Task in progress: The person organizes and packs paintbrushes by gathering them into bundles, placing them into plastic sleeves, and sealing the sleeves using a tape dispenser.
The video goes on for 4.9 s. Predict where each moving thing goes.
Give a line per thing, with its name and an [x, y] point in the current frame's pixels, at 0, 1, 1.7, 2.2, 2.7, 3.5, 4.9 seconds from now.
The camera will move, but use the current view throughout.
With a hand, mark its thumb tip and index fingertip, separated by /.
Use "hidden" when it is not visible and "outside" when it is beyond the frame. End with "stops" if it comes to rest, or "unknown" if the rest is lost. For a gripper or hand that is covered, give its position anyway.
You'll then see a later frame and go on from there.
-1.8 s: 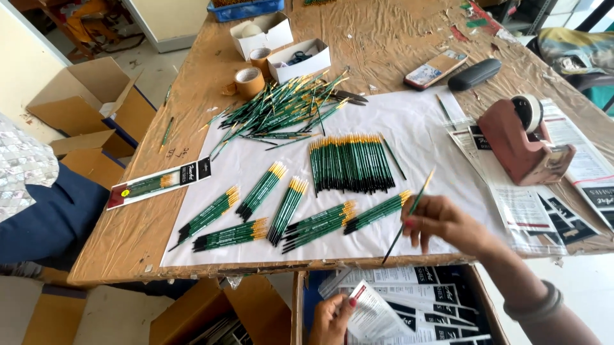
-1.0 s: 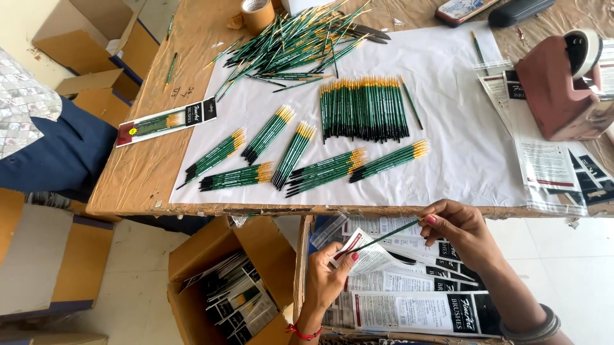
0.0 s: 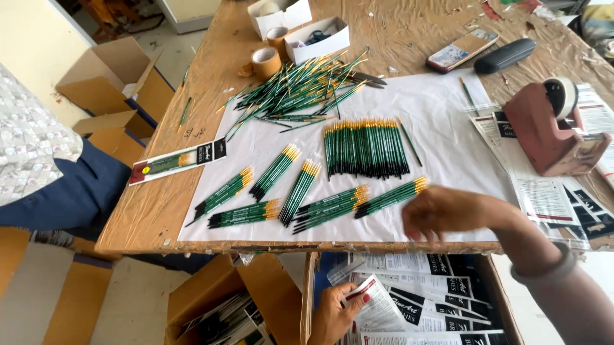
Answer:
single green paintbrush: hidden [427, 215] [397, 267] [399, 265] [396, 265] [404, 209] hidden
printed plastic brush sleeve: [376, 305] [382, 298] [376, 289] [377, 289] [372, 286] [370, 289] [400, 263]
bundle of green paintbrushes: [389, 198] [389, 198] [389, 198] [389, 198] [389, 198] [389, 198] [441, 259]
left hand: [368, 296]/[366, 300] [365, 284]/[371, 289] [366, 287]/[365, 293] [366, 288]/[364, 294] [364, 287]/[362, 288] [360, 287]/[359, 289] [419, 289]/[423, 279]
right hand: [412, 226]/[415, 238] [428, 219]/[427, 219] [441, 249]/[430, 247] [445, 246]/[433, 245] [444, 246]/[432, 245] [438, 198]/[445, 179] [405, 249]/[421, 267]

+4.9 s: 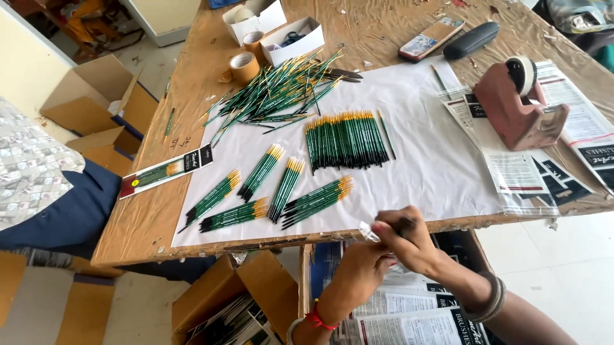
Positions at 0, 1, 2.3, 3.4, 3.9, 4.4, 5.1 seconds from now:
printed plastic brush sleeve: [376, 240] [398, 249] outside [611, 106] [603, 104] outside outside
left hand: [395, 261]/[398, 251] [392, 248]/[366, 212] outside [596, 165]/[595, 155] [584, 159]/[591, 152] [612, 152]/outside outside
right hand: [375, 224]/[393, 240] [408, 287]/[408, 276] outside outside outside [587, 172]/[597, 153] outside/[607, 160]

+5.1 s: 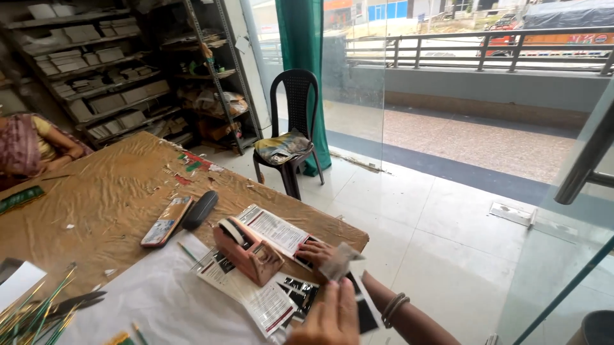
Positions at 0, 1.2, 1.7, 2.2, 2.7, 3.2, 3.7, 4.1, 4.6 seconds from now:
printed plastic sleeve with yellow sticker: [350, 287] outside outside outside outside outside outside outside outside
left hand: [338, 302]/[341, 278] outside outside outside outside outside outside outside outside
right hand: [329, 260]/[318, 252] outside outside outside outside outside outside outside outside

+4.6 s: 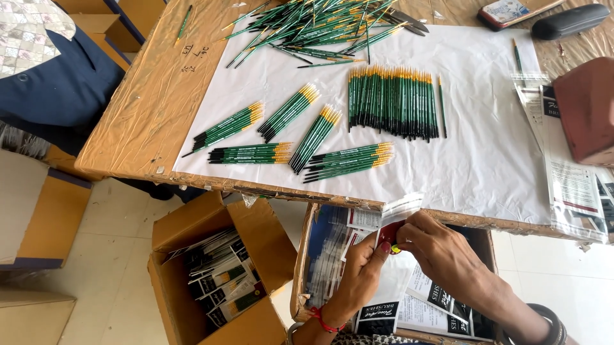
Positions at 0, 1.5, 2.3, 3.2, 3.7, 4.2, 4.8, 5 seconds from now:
printed plastic sleeve with yellow sticker: [388, 266] [420, 223] [407, 260] [395, 254] [403, 253] [424, 255] [431, 231] [401, 249]
bundle of green paintbrushes: [348, 162] [348, 162] [348, 162] [365, 179] [532, 197] [507, 240] hidden hidden
left hand: [388, 243]/[402, 237] [405, 275]/[403, 222] [414, 288]/[419, 269] [393, 283]/[392, 269] [404, 265]/[406, 237] [430, 259]/[427, 244] [442, 259]/[434, 249] [377, 266]/[401, 255]
right hand: [407, 245]/[401, 236] [412, 261]/[413, 231] [432, 235]/[425, 250] [363, 180]/[360, 175] [536, 180]/[503, 217] [487, 191]/[475, 202] [432, 271]/[432, 249] [451, 282]/[448, 267]

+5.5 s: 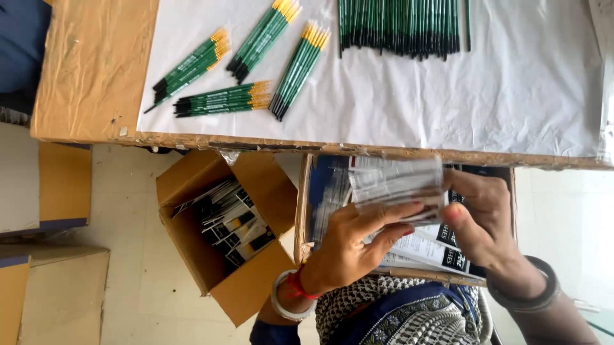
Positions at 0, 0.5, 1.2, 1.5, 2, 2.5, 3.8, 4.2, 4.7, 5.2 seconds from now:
printed plastic sleeve with yellow sticker: [398, 194] [367, 196] [338, 196] [335, 192] [337, 186] [353, 177] [385, 168] [345, 174] [351, 224] [345, 211]
bundle of green paintbrushes: [298, 71] [298, 71] [299, 79] [310, 69] [407, 60] [455, 125] hidden hidden hidden hidden
bundle of green paintbrushes: [223, 100] [223, 100] [223, 100] [223, 100] [223, 100] [223, 100] [223, 100] [223, 100] [223, 100] [242, 98]
left hand: [413, 234]/[421, 203] [377, 217]/[377, 193] [346, 208]/[340, 201] [342, 201]/[338, 195] [346, 196]/[342, 186] [363, 197]/[363, 176] [366, 202]/[358, 182] [355, 195]/[356, 164] [352, 231]/[352, 218] [349, 234]/[352, 224]
right hand: [446, 201]/[426, 196] [391, 167]/[381, 172] [321, 74]/[285, 52] [314, 73]/[305, 72] [395, 55]/[396, 52] [427, 127]/[417, 158] [412, 198]/[406, 159] [423, 180]/[408, 166] [319, 152]/[311, 178] [229, 100]/[227, 92]

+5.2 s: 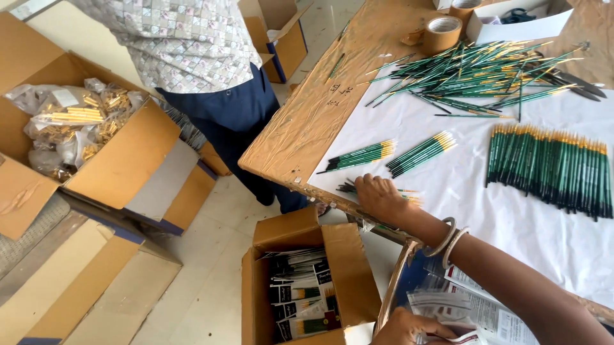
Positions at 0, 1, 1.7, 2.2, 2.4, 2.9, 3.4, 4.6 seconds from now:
printed plastic sleeve with yellow sticker: [446, 321] [509, 324] [538, 284] [565, 312] [545, 293] [504, 287] [492, 305] [453, 259]
bundle of green paintbrushes: [379, 193] outside outside hidden hidden hidden hidden hidden
bundle of green paintbrushes: [420, 154] [420, 154] [420, 154] [420, 154] [420, 154] [420, 154] [420, 154] [517, 165]
left hand: outside/[452, 337] outside/[514, 335] [554, 320]/[566, 307] [572, 318]/[553, 306] [565, 309]/[539, 300] [496, 273]/[494, 265] [508, 314]/[508, 293] [447, 238]/[444, 235]
right hand: [366, 190]/[367, 185] [613, 249]/[603, 279] outside/[601, 297] outside [536, 327]/[556, 296] [555, 330]/[546, 311] [516, 261]/[513, 275] [476, 173]/[495, 166]

